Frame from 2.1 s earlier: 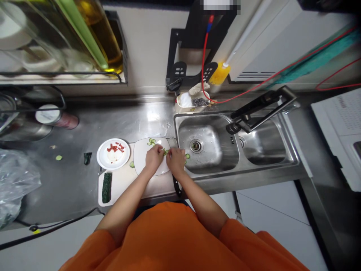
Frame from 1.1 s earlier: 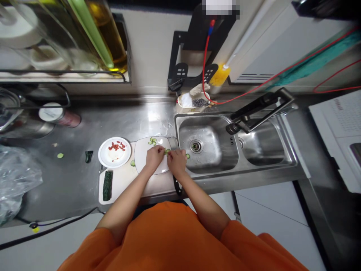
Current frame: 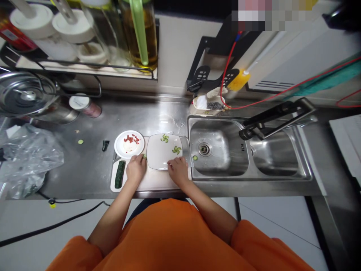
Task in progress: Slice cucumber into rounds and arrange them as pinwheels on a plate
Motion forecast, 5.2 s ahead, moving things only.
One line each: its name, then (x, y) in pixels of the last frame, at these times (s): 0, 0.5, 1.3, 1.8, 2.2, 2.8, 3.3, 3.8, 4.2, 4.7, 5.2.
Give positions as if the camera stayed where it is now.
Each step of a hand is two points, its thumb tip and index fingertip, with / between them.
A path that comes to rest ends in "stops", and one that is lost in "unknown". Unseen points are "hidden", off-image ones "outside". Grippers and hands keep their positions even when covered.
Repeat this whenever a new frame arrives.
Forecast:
thin cucumber slice: (144, 157) (144, 158) (163, 158) (166, 162) stops
left hand: (144, 158)/(143, 155) (143, 159)/(142, 159) (162, 154)/(162, 158) (163, 160)/(164, 158) (161, 162)/(164, 163) (162, 161)/(164, 161) (163, 162)/(162, 163) (163, 161)/(163, 163) (144, 159)/(144, 156) (144, 158)/(143, 156) (148, 158)/(147, 157)
right hand: (170, 164)/(168, 164) (164, 164)/(162, 163) (167, 157)/(166, 159) (168, 162)/(167, 165) (168, 163)/(168, 165) (167, 173)/(164, 167) (167, 173)/(164, 167) (167, 174)/(163, 167) (168, 172)/(165, 166) (167, 173)/(165, 167) (166, 162)/(163, 160)

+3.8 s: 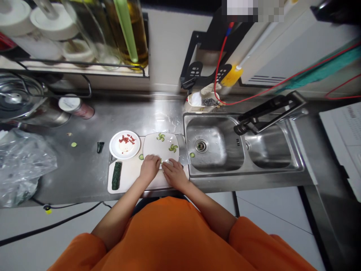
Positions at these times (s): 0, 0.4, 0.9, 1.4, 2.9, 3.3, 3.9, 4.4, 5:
thin cucumber slice: hidden (141, 157) (141, 157) (145, 158) (160, 162) stops
left hand: (160, 160)/(160, 161) (140, 159)/(140, 156) (141, 158)/(140, 156) (144, 158)/(143, 157) (159, 164)/(160, 164) stops
right hand: (164, 172)/(161, 166) (166, 170)/(163, 165) (165, 171)/(162, 166) (163, 160)/(160, 159) stops

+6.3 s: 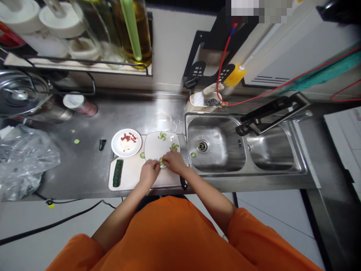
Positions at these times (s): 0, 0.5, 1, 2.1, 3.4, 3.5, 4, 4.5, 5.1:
thin cucumber slice: (142, 155) (142, 155) (142, 155) (142, 157) (152, 156) (152, 156) (149, 150) stops
left hand: (157, 165)/(160, 165) (158, 165)/(160, 165) (150, 161)/(152, 159) (140, 158)/(140, 157) (152, 155)/(154, 156) (151, 155)/(153, 155) (146, 150)/(146, 149) stops
right hand: (163, 160)/(164, 162) (164, 160)/(164, 162) (167, 159)/(166, 160) (169, 164)/(168, 166) (154, 154)/(154, 155) (155, 153)/(154, 154) (153, 147)/(152, 149) (153, 145)/(152, 147) (152, 149)/(151, 148)

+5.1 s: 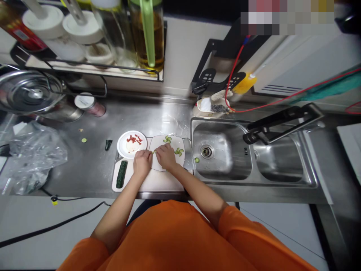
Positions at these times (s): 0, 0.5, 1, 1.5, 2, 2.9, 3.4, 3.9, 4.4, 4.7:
thin cucumber slice: (145, 159) (145, 159) (145, 159) (145, 159) (147, 160) (156, 157) (154, 152) stops
left hand: (151, 154)/(152, 154) (151, 153)/(152, 153) (146, 154)/(147, 152) (144, 162)/(143, 158) (144, 162)/(145, 161) (155, 155)/(155, 156) (152, 151)/(152, 150) stops
right hand: (156, 152)/(156, 151) (156, 156)/(153, 152) (159, 155)/(156, 150) (163, 164)/(160, 161) (160, 164)/(157, 162) (158, 157)/(157, 158) (157, 153)/(156, 155) stops

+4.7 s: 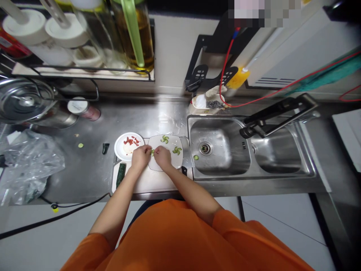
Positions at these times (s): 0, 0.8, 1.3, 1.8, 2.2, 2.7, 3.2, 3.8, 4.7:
small red chili piece: hidden hidden hidden hidden hidden (127, 145) (132, 149) (149, 155) (152, 152)
left hand: (149, 150)/(151, 149) (150, 150)/(152, 150) (149, 150)/(151, 150) (150, 149)/(152, 150) (138, 149)/(139, 149) (129, 146)/(128, 144) (131, 148)/(131, 148) (149, 155)/(150, 155) (149, 153)/(151, 154)
right hand: (157, 152)/(155, 152) (156, 152)/(154, 152) (157, 152)/(155, 152) (156, 156)/(154, 156) (159, 158)/(156, 158) (163, 164)/(161, 164) (163, 163)/(161, 164) (157, 153)/(155, 156) (153, 153)/(153, 154)

